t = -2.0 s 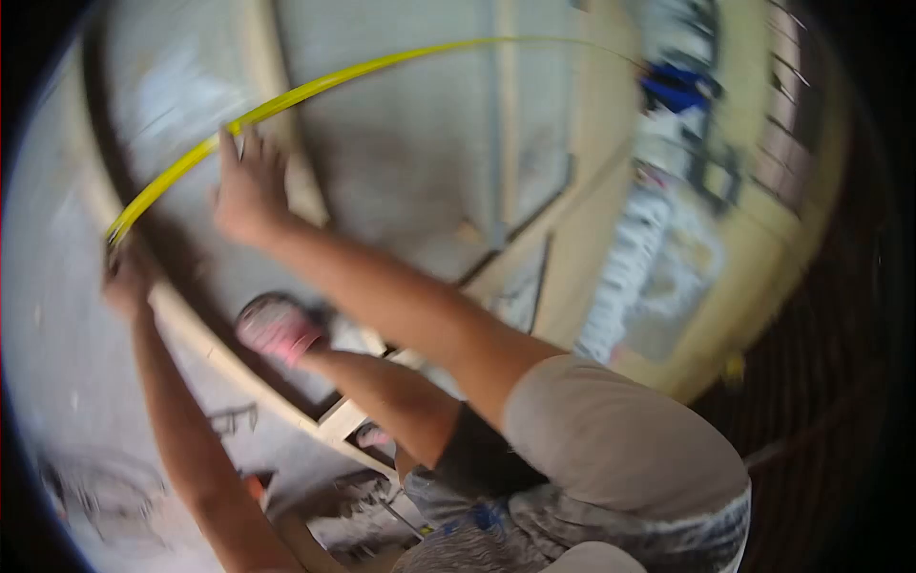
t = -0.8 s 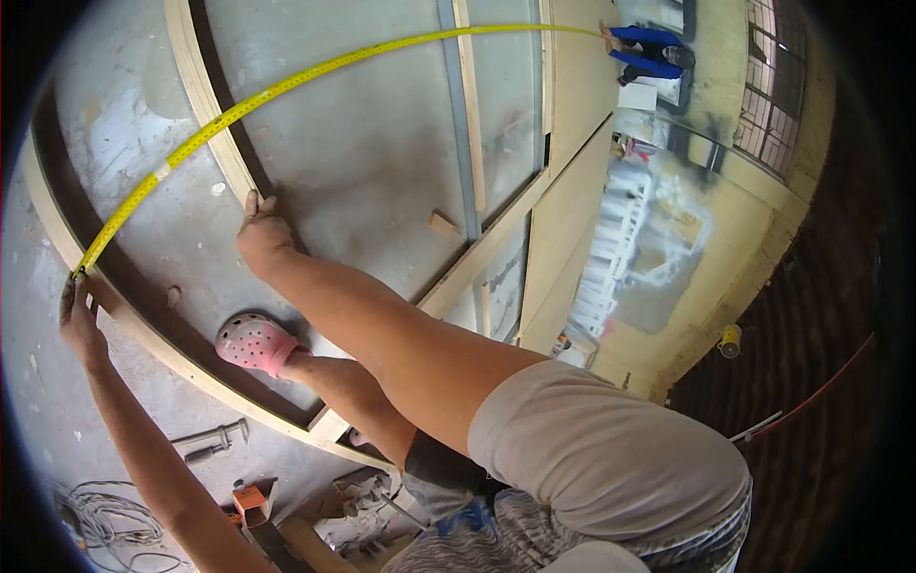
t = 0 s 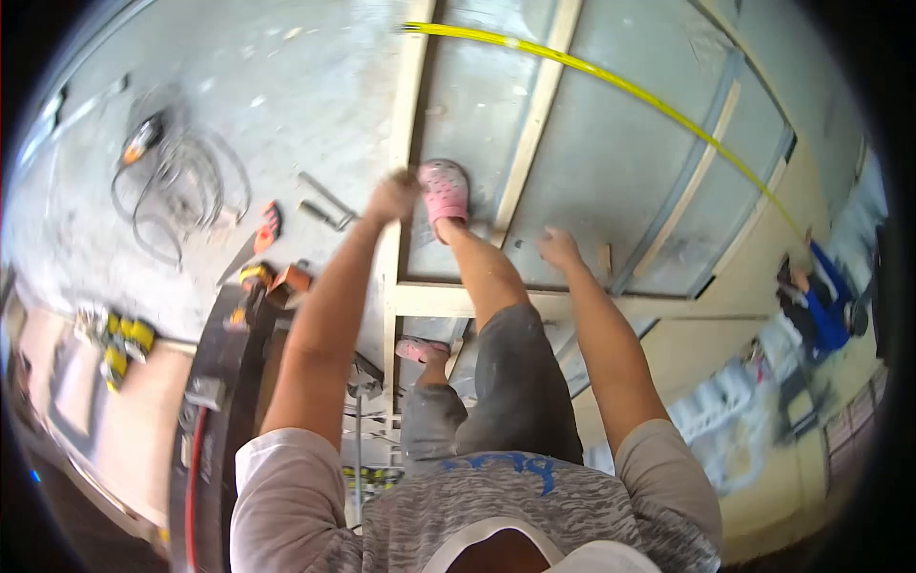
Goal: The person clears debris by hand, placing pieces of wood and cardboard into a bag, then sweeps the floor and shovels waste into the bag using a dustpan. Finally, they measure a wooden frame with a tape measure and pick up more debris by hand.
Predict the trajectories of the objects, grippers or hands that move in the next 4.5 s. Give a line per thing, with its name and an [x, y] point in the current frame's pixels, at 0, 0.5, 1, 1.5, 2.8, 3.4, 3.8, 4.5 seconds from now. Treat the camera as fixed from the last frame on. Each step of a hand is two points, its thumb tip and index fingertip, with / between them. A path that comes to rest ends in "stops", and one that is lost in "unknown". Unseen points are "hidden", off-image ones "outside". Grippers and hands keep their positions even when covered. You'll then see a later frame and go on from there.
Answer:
long-handled metal dustpan: [364, 380] [364, 380] [364, 380] [343, 381] [341, 405] [321, 467] [313, 437] [285, 468]
pile of board scraps: hidden [345, 373] [345, 373] hidden [334, 408] [315, 469] [316, 439] [278, 468]
left hand: [421, 182]/[416, 175] [396, 482]/[382, 467] [358, 506]/[354, 503] [340, 498]/[336, 498] [346, 560]/[341, 562] [358, 537]/[358, 528] [335, 515]/[329, 505] [316, 546]/[307, 538]
right hand: [535, 236]/[546, 225] [441, 373]/[441, 349] [346, 510]/[334, 499] [359, 478]/[341, 467] [351, 518]/[346, 515] outside outside outside

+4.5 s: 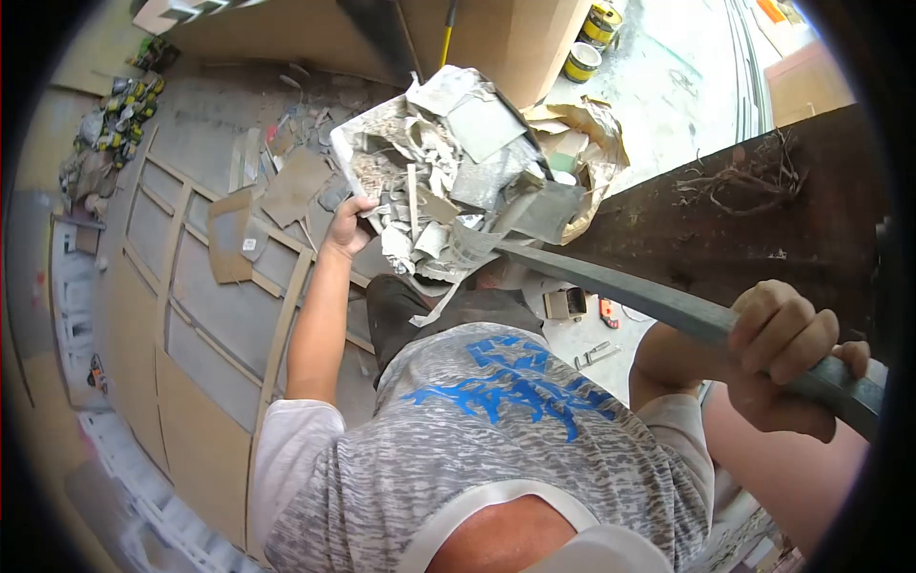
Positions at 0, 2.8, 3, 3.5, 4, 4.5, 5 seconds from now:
long-handled metal dustpan: [447, 179] hidden outside [463, 266] [472, 265] [493, 227] [493, 227]
brown paper sack: [580, 158] [580, 158] [580, 158] [580, 158] [580, 158] [556, 170] [552, 179]
pile of board scraps: [451, 165] hidden [563, 173] [551, 178] [549, 177] [545, 179] [549, 157]

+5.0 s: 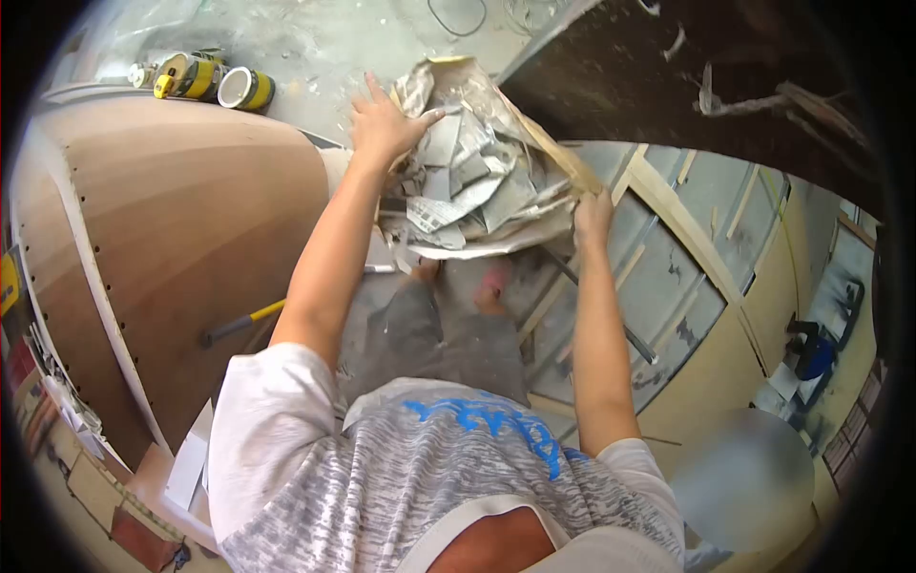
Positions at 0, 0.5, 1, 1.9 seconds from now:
brown paper sack: [479, 165] [461, 194] [446, 172] [363, 99]
pile of board scraps: [465, 179] [444, 211] [448, 190] [317, 137]
left hand: [434, 111]/[398, 99] [337, 138]/[339, 140] [346, 156]/[323, 154] [255, 183]/[277, 197]
right hand: [577, 186]/[579, 178] [581, 196]/[579, 188] [522, 148]/[542, 124] [406, 8]/outside

